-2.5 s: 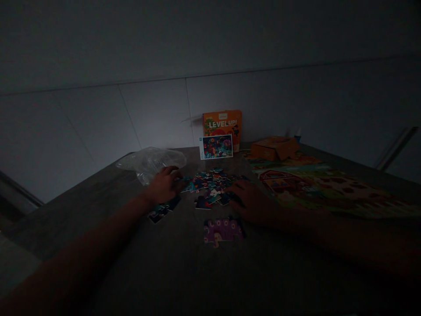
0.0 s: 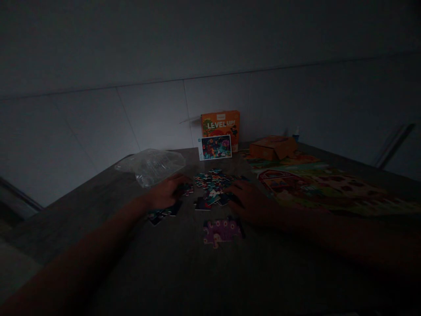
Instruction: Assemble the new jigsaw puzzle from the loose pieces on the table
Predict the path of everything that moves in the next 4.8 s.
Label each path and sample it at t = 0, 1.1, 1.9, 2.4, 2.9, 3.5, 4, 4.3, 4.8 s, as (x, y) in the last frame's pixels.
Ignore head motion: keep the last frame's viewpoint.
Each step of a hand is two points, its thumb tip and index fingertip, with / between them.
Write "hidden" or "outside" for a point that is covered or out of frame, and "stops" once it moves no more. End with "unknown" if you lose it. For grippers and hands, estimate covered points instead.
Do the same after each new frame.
purple jigsaw piece: (188, 190) (195, 184) (216, 208) (220, 212) (220, 210) (219, 213) (219, 238) (220, 240) (221, 242)
left hand: (183, 191)/(192, 186) (189, 191)/(195, 180) (214, 214)/(213, 212) (211, 214)/(213, 210) (211, 215)/(222, 211) (213, 220)/(222, 214) (206, 248)/(216, 231) (206, 249)/(218, 231) (210, 257)/(217, 232)
right hand: (230, 202)/(224, 193) (230, 201)/(224, 193) (230, 209)/(221, 207) (228, 212)/(219, 207) (228, 219)/(215, 202) (229, 215)/(220, 208) (227, 239)/(227, 232) (231, 252)/(227, 237) (232, 255)/(221, 229)

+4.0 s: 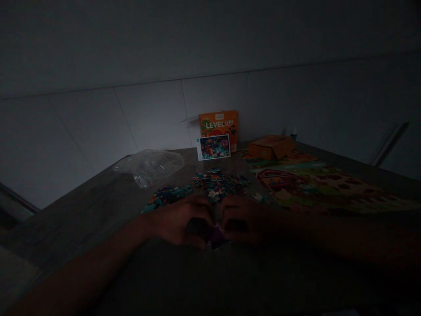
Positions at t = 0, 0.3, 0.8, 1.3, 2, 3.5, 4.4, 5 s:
purple jigsaw piece: (218, 238) (219, 240) (221, 241) (219, 248) (219, 249) (218, 244) (218, 245) (224, 259)
joined purple jigsaw section: hidden hidden hidden (217, 221) (217, 222) (219, 221) (219, 222) (219, 230)
left hand: (206, 248)/(216, 230) (206, 248)/(218, 231) (209, 256)/(216, 232) (206, 231)/(210, 224) (206, 230)/(214, 230) (214, 233)/(210, 226) (214, 232)/(209, 226) (209, 237)/(211, 227)
right hand: (227, 238)/(226, 231) (230, 252)/(226, 236) (232, 255)/(220, 229) (232, 262)/(224, 241) (232, 264)/(217, 235) (230, 259)/(230, 235) (232, 257)/(232, 232) (232, 266)/(227, 237)

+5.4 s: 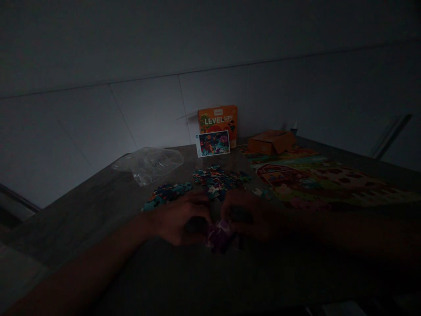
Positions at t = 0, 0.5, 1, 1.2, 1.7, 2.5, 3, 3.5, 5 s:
purple jigsaw piece: (222, 236) (221, 209) (223, 213) (221, 218) (219, 214) (226, 222) (228, 217) (227, 216) (215, 217)
joined purple jigsaw section: (217, 230) (221, 235) (221, 235) (222, 235) (237, 236) (238, 237) (239, 237) (230, 235) (228, 233)
left hand: (205, 243)/(212, 231) (217, 209)/(216, 207) (205, 240)/(212, 222) (207, 244)/(212, 226) (222, 243)/(222, 209) (225, 241)/(215, 217) (222, 258)/(227, 237) (215, 258)/(219, 227) (212, 208)/(215, 209)
right hand: (230, 228)/(226, 221) (226, 208)/(225, 205) (229, 205)/(226, 209) (227, 210)/(224, 213) (222, 208)/(219, 209) (228, 208)/(230, 213) (230, 206)/(229, 210) (232, 212)/(219, 203) (225, 210)/(219, 200)

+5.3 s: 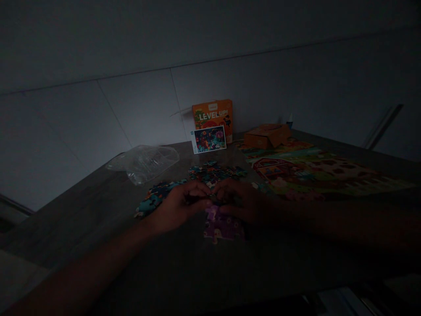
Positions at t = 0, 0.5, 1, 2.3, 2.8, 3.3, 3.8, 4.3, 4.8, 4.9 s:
purple jigsaw piece: (214, 212) (221, 201) (221, 203) (218, 196) (216, 197) (218, 206) (220, 213) (223, 218) (228, 237) (226, 244)
joined purple jigsaw section: (224, 228) (224, 227) (223, 225) (230, 218) (229, 219) (229, 219) (228, 220) (221, 222) (213, 213) (214, 213)
left hand: (211, 202)/(210, 197) (204, 228)/(218, 223) (204, 237)/(215, 223) (217, 241)/(221, 210) (214, 206)/(210, 210) (212, 203)/(202, 213) (219, 232)/(224, 211) (212, 233)/(216, 219) (200, 234)/(201, 219) (201, 232)/(202, 218)
right hand: (222, 211)/(214, 195) (226, 203)/(216, 198) (226, 206)/(214, 199) (217, 195)/(210, 195) (222, 194)/(216, 193) (234, 199)/(218, 194) (226, 207)/(217, 203) (230, 214)/(220, 212) (236, 237)/(214, 228) (235, 246)/(212, 232)

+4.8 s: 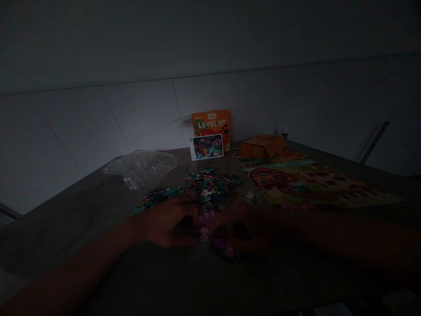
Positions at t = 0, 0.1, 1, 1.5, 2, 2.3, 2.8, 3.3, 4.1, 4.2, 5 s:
purple jigsaw piece: (222, 248) (220, 254) (221, 262) (223, 259) (221, 243) (220, 243) (218, 245) (219, 245) (221, 244) (221, 244) (218, 246)
joined purple jigsaw section: (209, 222) (209, 222) (212, 223) (218, 221) (217, 221) (215, 221) (211, 221) stops
left hand: (194, 244)/(196, 228) (195, 242)/(196, 227) (206, 248)/(208, 238) (214, 273)/(216, 248) (216, 266)/(206, 243) (209, 260)/(207, 225) (205, 247)/(208, 223) (205, 242)/(208, 227) (198, 237)/(198, 230) (197, 237)/(198, 231) (196, 236)/(203, 229)
right hand: (230, 248)/(209, 237) (229, 257)/(207, 241) (218, 231)/(224, 230) (223, 212)/(217, 211) (222, 213)/(218, 212) (222, 210)/(219, 211) (222, 266)/(222, 237) (224, 266)/(226, 238) (223, 217)/(224, 219) (222, 227)/(224, 223) (221, 265)/(219, 226)

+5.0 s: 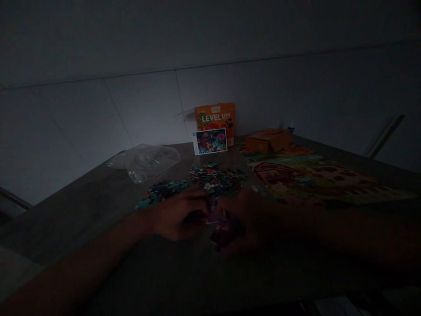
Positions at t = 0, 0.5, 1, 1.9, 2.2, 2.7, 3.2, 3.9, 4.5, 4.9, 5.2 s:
purple jigsaw piece: (222, 238) (221, 242) (221, 241) (223, 236) (223, 236) (224, 236) (224, 236) (225, 238) (231, 239) stops
joined purple jigsaw section: (213, 212) (214, 214) (213, 213) (213, 213) (213, 214) (214, 214) (214, 216) (214, 214) (219, 217) stops
left hand: (200, 228)/(208, 222) (200, 229)/(207, 222) (198, 228)/(208, 223) (198, 228)/(207, 224) (199, 227)/(219, 227) (200, 228)/(218, 225) (200, 227)/(217, 213) (201, 228)/(218, 226) (207, 232)/(220, 226) stops
right hand: (225, 256)/(223, 219) (225, 256)/(234, 230) (230, 252)/(227, 225) (234, 242)/(232, 228) (234, 242)/(229, 225) (233, 242)/(229, 222) (233, 243)/(222, 215) (226, 228)/(225, 222) (228, 191)/(227, 195) (230, 193)/(226, 196) (229, 195)/(222, 191)

